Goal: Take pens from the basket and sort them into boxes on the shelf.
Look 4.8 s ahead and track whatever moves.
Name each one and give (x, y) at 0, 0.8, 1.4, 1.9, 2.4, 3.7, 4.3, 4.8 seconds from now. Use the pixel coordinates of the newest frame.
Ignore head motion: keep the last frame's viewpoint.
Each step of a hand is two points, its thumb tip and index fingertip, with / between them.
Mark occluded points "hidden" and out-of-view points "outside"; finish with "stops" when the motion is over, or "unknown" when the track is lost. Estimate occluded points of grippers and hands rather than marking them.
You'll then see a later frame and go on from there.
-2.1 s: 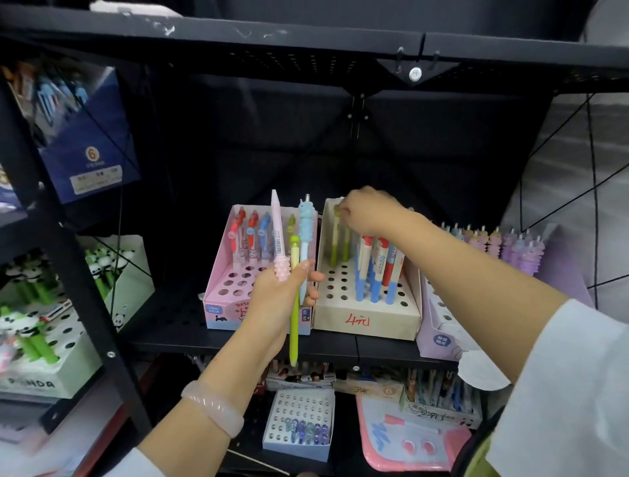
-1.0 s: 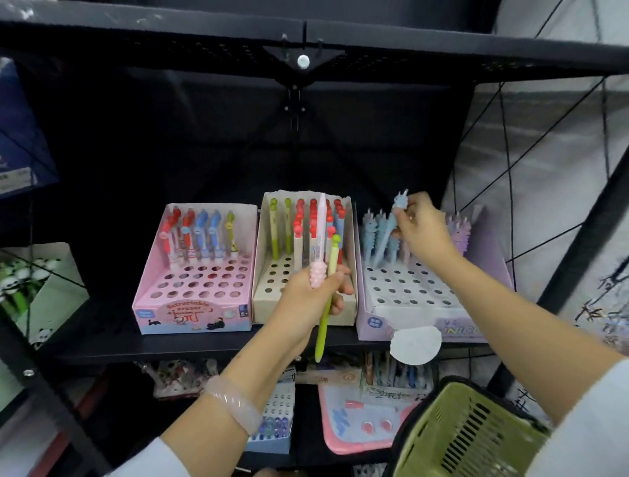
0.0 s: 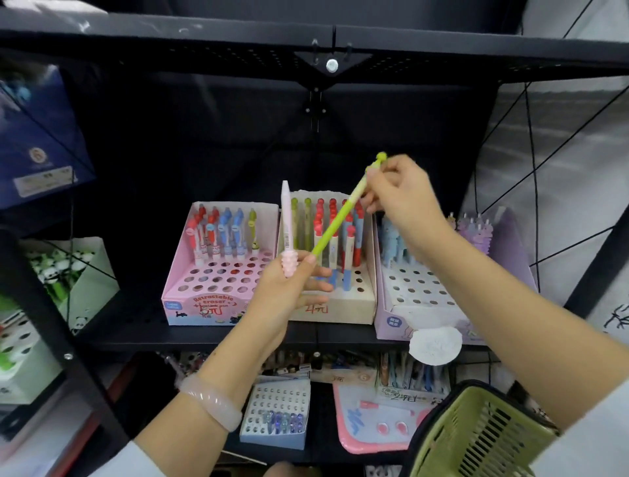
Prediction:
lime green pen: (348, 207) (310, 215) hidden hidden hidden hidden hidden hidden
pink unicorn pen: (288, 234) (260, 238) (271, 227) (276, 221) (400, 206) (438, 240) stops
left hand: (313, 253)/(319, 258) (257, 251)/(262, 254) (262, 247)/(264, 245) (267, 230)/(270, 231) (386, 221)/(386, 204) (408, 275)/(417, 260) (413, 278)/(427, 266) outside/(493, 458)
right hand: (369, 167)/(369, 171) (309, 188)/(315, 185) (305, 206)/(313, 200) (307, 171)/(292, 157) (420, 216)/(418, 205) (459, 260)/(454, 257) (456, 245)/(437, 221) (494, 459)/(476, 449)

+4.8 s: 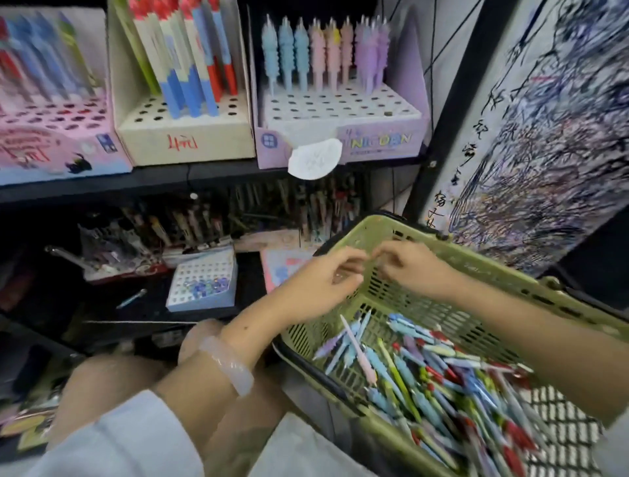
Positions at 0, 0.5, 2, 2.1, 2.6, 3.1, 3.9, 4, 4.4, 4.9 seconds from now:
pink unicorn pen: (359, 352) (359, 352) (389, 170) (381, 148) (211, 143) (184, 62) (195, 115) (201, 124) (216, 29) outside
lime green pen: (395, 374) hidden (362, 217) (348, 197) (201, 205) (108, 199) (15, 115) (50, 118) (129, 67) (192, 20)
light blue unicorn pen: hidden hidden (390, 252) (382, 241) (303, 257) (193, 187) (96, 110) (128, 115) (188, 82) (233, 51)
light blue unicorn pen: hidden hidden (347, 291) (322, 279) (213, 242) (153, 238) (77, 177) (98, 177) (159, 146) (207, 108)
red and blue pen: hidden hidden (340, 326) (319, 305) (209, 194) (158, 199) hidden hidden hidden hidden
left hand: (363, 272)/(373, 256) (360, 292)/(366, 283) (378, 246)/(387, 247) (355, 225)/(358, 241) (215, 175)/(241, 181) (193, 180)/(187, 175) (107, 109)/(114, 115) (144, 119)/(149, 127) (194, 89)/(195, 95) (236, 50)/(238, 58)
right hand: (381, 262)/(368, 260) (358, 370)/(365, 339) (346, 215)/(351, 212) (337, 192)/(336, 191) (212, 186)/(214, 206) (153, 107)/(151, 119) (221, 126)/(229, 131) (219, 125)/(219, 118) (226, 27)/outside outside

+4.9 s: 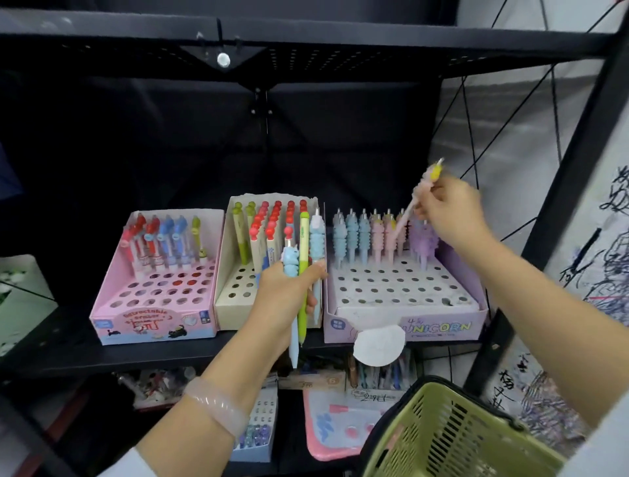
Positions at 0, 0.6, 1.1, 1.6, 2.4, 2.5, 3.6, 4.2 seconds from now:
pink unicorn pen: (415, 200) (407, 228) (403, 234) stops
lime green pen: (303, 275) (326, 276) (324, 276) (319, 276) (302, 276) (300, 279) (234, 224) (236, 226)
light blue unicorn pen: (317, 261) (340, 259) (339, 254) (346, 244) (354, 243) (355, 241) hidden hidden
light blue unicorn pen: (292, 303) (313, 300) (312, 300) (307, 300) (283, 309) (279, 310) (178, 296) (181, 299)
red and blue pen: hidden hidden hidden (307, 334) (295, 294) (292, 293) (193, 265) (197, 266)
left hand: (320, 260)/(321, 265) (343, 260)/(339, 267) (343, 262)/(338, 267) (334, 255)/(334, 266) (308, 262)/(309, 263) (306, 264)/(305, 264) (194, 253)/(201, 254) (197, 255)/(200, 255)
right hand: (418, 181)/(418, 195) (407, 216)/(415, 220) (412, 233)/(404, 206) (343, 221)/(342, 232) (348, 247)/(356, 252) (350, 251)/(359, 251) (227, 210)/(237, 202) (231, 209)/(241, 203)

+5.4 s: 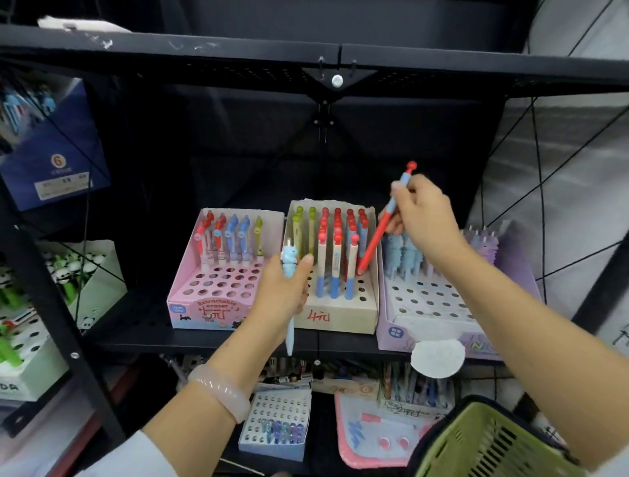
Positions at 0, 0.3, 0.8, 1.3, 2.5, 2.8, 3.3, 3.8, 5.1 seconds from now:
light blue unicorn pen: (289, 297) (297, 297) (295, 284) (348, 243) (420, 258) stops
red and blue pen: (386, 217) (380, 237) (364, 253) stops
purple unicorn pen: hidden hidden hidden hidden hidden outside outside outside (352, 398)
light blue unicorn pen: hidden hidden hidden hidden hidden outside outside hidden (437, 400)
light blue unicorn pen: hidden hidden hidden hidden hidden outside outside hidden (370, 418)
left hand: (308, 253)/(306, 264) (300, 267)/(305, 265) (301, 256)/(302, 246) (321, 227)/(331, 226) (375, 249)/(387, 226) (408, 305)/(419, 283) outside/(484, 474) outside (376, 384)/(394, 410)
right hand: (395, 181)/(390, 196) (384, 210)/(387, 219) (361, 247)/(368, 252) (364, 205)/(357, 208) (418, 254)/(425, 247) (443, 271)/(434, 262) outside outside (397, 398)/(387, 387)

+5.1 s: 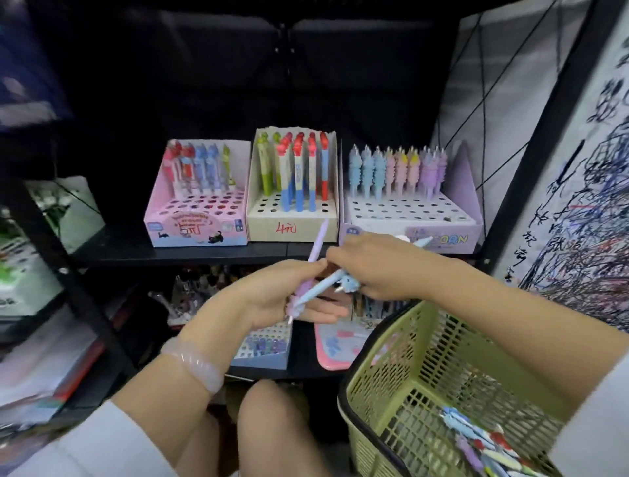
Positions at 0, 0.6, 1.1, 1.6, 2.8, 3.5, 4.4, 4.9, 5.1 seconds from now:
purple unicorn pen: (309, 269) (279, 215) (306, 185) (301, 192) (293, 200) (304, 196) (448, 144) (453, 159) (457, 157)
light blue unicorn pen: (378, 268) (329, 202) (373, 151) (362, 172) (355, 176) stops
light blue unicorn pen: (324, 285) (291, 211) (318, 188) (317, 195) (381, 165) (371, 183) (367, 176) stops
left hand: (329, 260)/(344, 278) (312, 219)/(301, 223) (329, 185)/(334, 193) (322, 193)/(322, 196) (308, 192)/(309, 201) (306, 190)/(313, 194) (385, 176)/(393, 175) (383, 191)/(391, 180) (383, 192)/(391, 181)
right hand: (350, 275)/(340, 266) (309, 167)/(297, 170) (378, 123)/(375, 130) (354, 159)/(361, 167) (381, 146)/(384, 154) (364, 184)/(377, 191) (457, 116)/(453, 123) (462, 127)/(464, 137) (463, 126)/(465, 135)

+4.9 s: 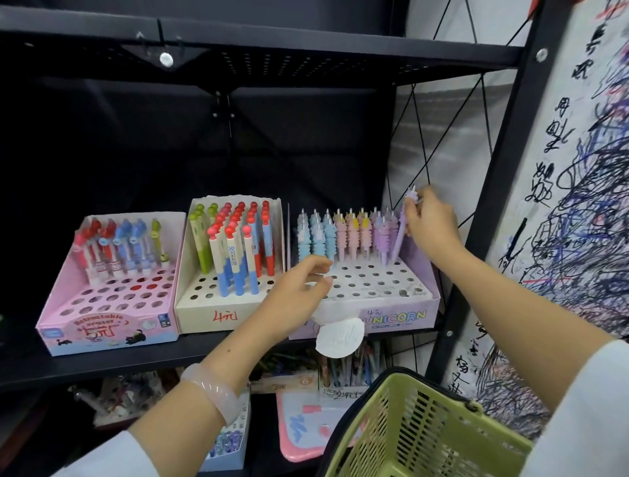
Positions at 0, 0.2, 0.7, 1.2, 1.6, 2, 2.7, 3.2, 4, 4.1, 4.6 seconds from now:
purple unicorn pen: (403, 226) (406, 223) (399, 240) stops
white, red and blue pen: hidden hidden hidden hidden hidden hidden (421, 455) (384, 465) (377, 465) (376, 460) (380, 442)
bunch of blue, purple and red pens: hidden hidden hidden outside outside outside outside outside outside outside (392, 466)
left hand: (330, 272)/(338, 259) (330, 273)/(338, 260) (327, 276)/(336, 263) (384, 436)/(397, 433) outside/(407, 469) outside outside/(415, 470) outside/(381, 476) (401, 465)/(410, 467) (403, 459)/(415, 455) (406, 452)/(408, 412)
right hand: (408, 194)/(412, 202) (409, 193)/(413, 200) (396, 239)/(405, 235) (403, 420)/(397, 423) outside outside (413, 447)/(412, 459) outside (401, 474)/(398, 474) (388, 460)/(373, 450) (380, 405)/(369, 408)

